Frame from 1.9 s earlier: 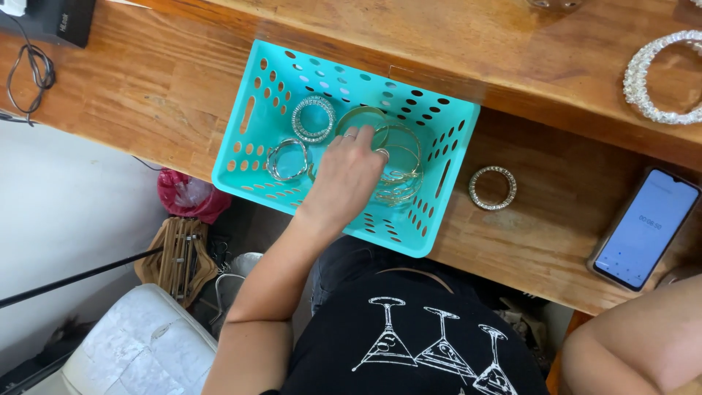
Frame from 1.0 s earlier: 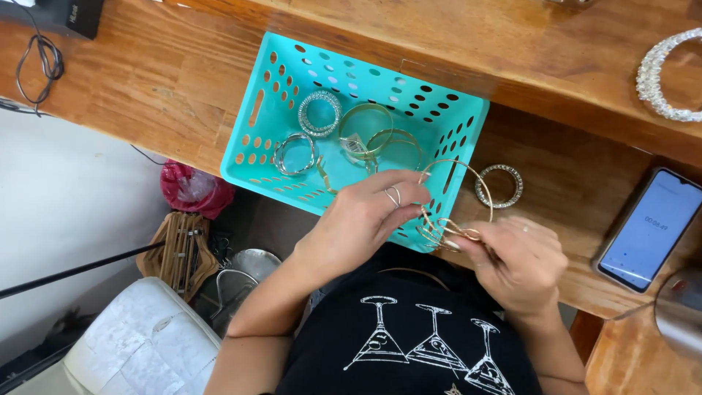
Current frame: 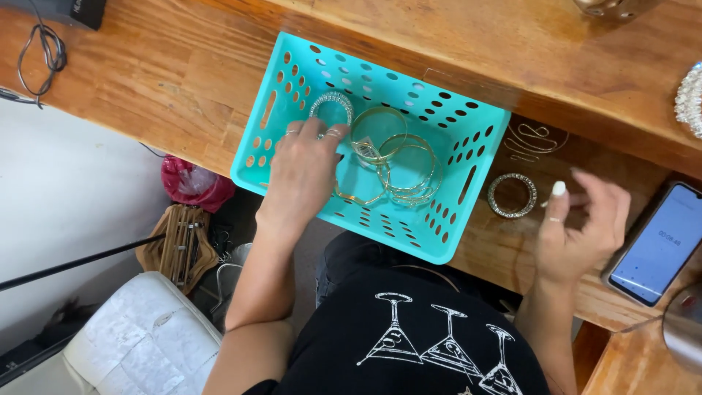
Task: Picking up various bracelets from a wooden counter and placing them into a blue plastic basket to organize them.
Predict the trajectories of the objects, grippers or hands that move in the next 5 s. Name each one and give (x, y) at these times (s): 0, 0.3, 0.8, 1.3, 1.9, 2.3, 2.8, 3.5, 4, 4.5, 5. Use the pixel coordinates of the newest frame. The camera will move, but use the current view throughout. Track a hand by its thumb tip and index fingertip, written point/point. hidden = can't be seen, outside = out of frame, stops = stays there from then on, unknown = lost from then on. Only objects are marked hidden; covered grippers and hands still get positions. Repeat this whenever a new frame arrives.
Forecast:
gold zigzag cuff: (361, 181) (375, 180) (461, 183) (545, 138) (598, 49) (624, 5) (644, 29) stops
plain gold bangle: (380, 132) (380, 132) (380, 132) (380, 132) (380, 132) (380, 132) (380, 132) (404, 147) (584, 202) (600, 163) (599, 160)
gold wire swirl arm cuff: (411, 173) (411, 173) (411, 173) (411, 173) (411, 173) (411, 173) (411, 173) (411, 173) (411, 173) (414, 172) (419, 156)
gold leaf wrap bangle: (407, 163) (407, 163) (407, 163) (407, 163) (407, 163) (407, 163) (407, 163) (407, 163) (407, 163) (407, 163) (405, 181)
left hand: (322, 149)/(346, 126) (364, 158)/(380, 152) (414, 174)/(425, 168) (411, 179)/(425, 113) (420, 269)/(432, 214) (395, 242)/(395, 188) (353, 178)/(350, 137) (378, 205)/(391, 197) (448, 249)/(466, 186) (406, 197)/(400, 180) (406, 173)/(390, 176)
right hand: (562, 184)/(572, 172) (508, 225)/(510, 213) (455, 241)/(451, 225) (515, 204)/(517, 197) outside/(591, 8) (632, 36)/(661, 11) (604, 138)/(610, 110) (494, 276)/(509, 267) (559, 235)/(571, 235) (589, 177)/(596, 170) (550, 217)/(549, 214)

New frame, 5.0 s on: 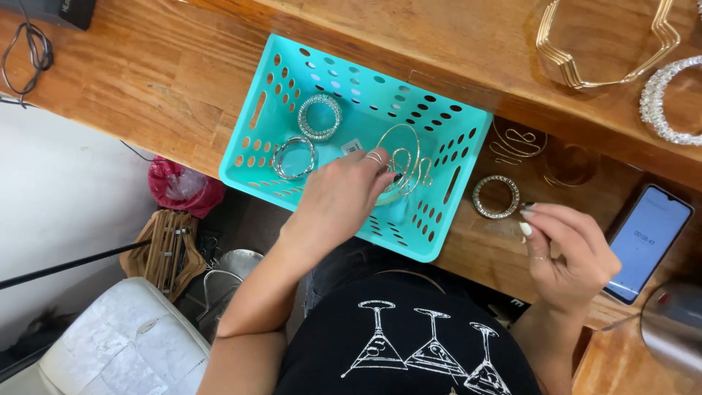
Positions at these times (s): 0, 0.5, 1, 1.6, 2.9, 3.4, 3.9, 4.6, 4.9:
gold wire swirl arm cuff: (404, 160) (430, 196) (460, 214) (511, 251) hidden hidden hidden hidden hidden
gold leaf wrap bangle: (391, 184) (418, 163) (407, 179) (434, 234) (397, 196) (399, 206) (440, 237) (509, 205) (486, 196)
left hand: (392, 177)/(376, 179) (415, 208)/(433, 209) (398, 182)/(364, 121) (401, 199)/(461, 168) (365, 185)/(376, 163) (375, 194)/(380, 167) (401, 214)/(423, 192) (355, 172)/(341, 130) (316, 165)/(320, 130)
right hand: (529, 219)/(528, 215) (436, 230)/(444, 192) (488, 220)/(486, 205) (549, 244)/(531, 231) unknown

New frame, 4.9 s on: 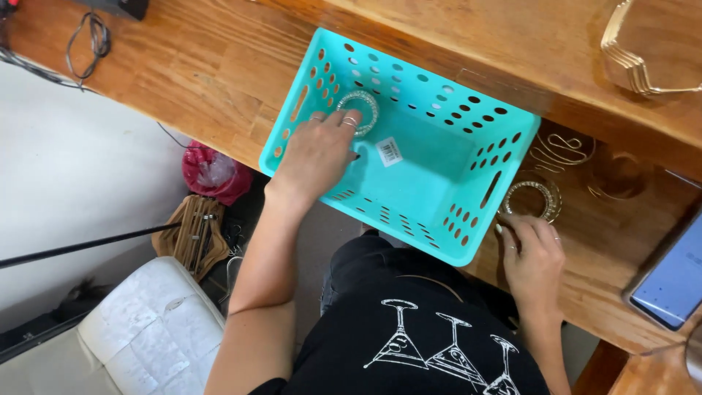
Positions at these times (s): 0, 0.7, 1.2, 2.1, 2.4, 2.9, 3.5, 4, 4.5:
silver rhinestone bracelet: (358, 112) (372, 131) (404, 155) (578, 230) (572, 228) stops
silver rhinestone bracelet: hidden hidden (406, 164) (468, 175) (438, 163) (542, 296) (492, 250) (484, 233) (488, 235)
shiny silver cuff: (338, 148) (338, 148) (338, 148) (338, 148) (338, 148) (338, 148) (333, 154) (371, 141) (532, 297)
left hand: (351, 156)/(359, 120) (362, 151)/(370, 153) (388, 165)/(403, 138) (467, 206)/(458, 150) (438, 198)/(428, 145) (506, 304)/(555, 273) (337, 181)/(328, 181) (362, 163)/(364, 169) (489, 298)/(492, 313)
right hand: (503, 225)/(505, 218) (511, 232)/(507, 228) (527, 231)/(525, 227) (544, 233)/(547, 239) (559, 245)/(565, 233) (555, 306)/(542, 263) (490, 274)/(485, 264) (491, 261)/(493, 247) (601, 292)/(543, 264)

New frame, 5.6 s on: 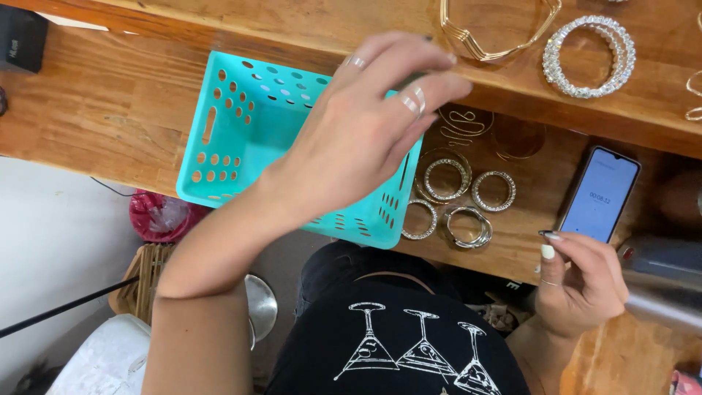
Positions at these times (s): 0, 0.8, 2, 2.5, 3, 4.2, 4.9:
gold zigzag cuff: (499, 18) (512, 22) (275, 127) stops
gold wire swirl arm cuff: (694, 97) (694, 97) (694, 97) (694, 97) (512, 196) (263, 158) (256, 146)
silver rhinestone coil bracelet: (589, 57) (589, 57) (589, 57) (589, 57) (589, 57) (589, 66) (363, 161)
left hand: (433, 101)/(459, 84) (490, 52)/(486, 21) (254, 154)/(268, 159) (375, 222)/(381, 210) (465, 280)/(511, 256) (263, 176)/(281, 151) (348, 180)/(345, 187)
right hand: (546, 244)/(552, 239) (664, 298)/(639, 293) (532, 206)/(528, 211) unknown

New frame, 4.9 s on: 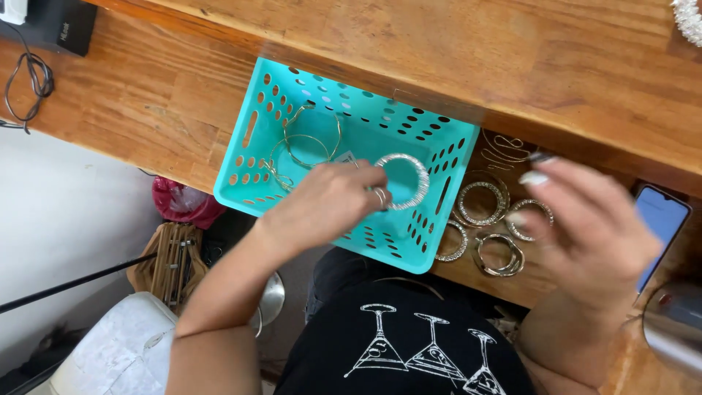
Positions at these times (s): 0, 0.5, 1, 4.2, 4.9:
silver rhinestone coil bracelet: (399, 181) (370, 146) stops
silver rhinestone bracelet: (689, 20) (690, 22) (459, 183) (358, 141) (358, 141)
wide gold wire cuff: hidden hidden hidden (679, 90) (416, 162)
left hand: (381, 197)/(377, 204) (342, 170)/(351, 175) (442, 234)/(458, 210) (348, 219)/(349, 176) (372, 57)/(353, 31)
right hand: (518, 211)/(535, 180) (676, 57)/(694, 20) (475, 221)/(474, 202) (630, 238)/(631, 224) (435, 177)/(431, 181)

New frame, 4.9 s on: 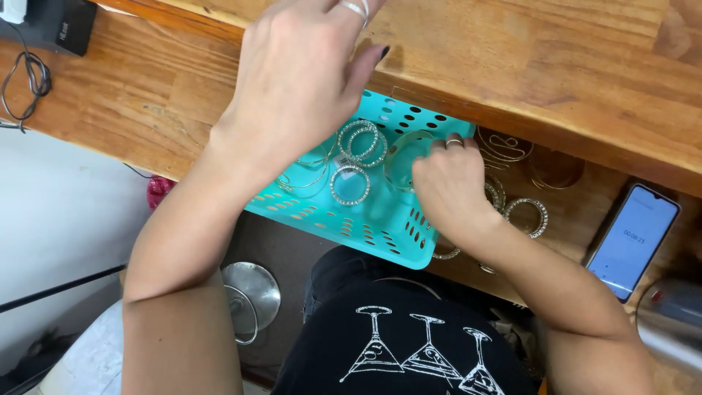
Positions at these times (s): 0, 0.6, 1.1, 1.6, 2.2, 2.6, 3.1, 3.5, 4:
shiny silver cuff: (502, 250) (502, 250) (502, 250) (500, 250) (494, 241) (476, 274) (326, 198) (340, 195) (343, 195)
silver multi-wire bangle: hidden hidden (413, 166) (389, 211) stops
right hand: (433, 175)/(429, 179) (438, 288)/(448, 244) (555, 286)/(558, 275) (518, 255)/(520, 253) (497, 264)/(499, 257) (492, 312)/(501, 303) (536, 266)/(542, 258) (534, 258)/(539, 249) (501, 235)/(500, 228)

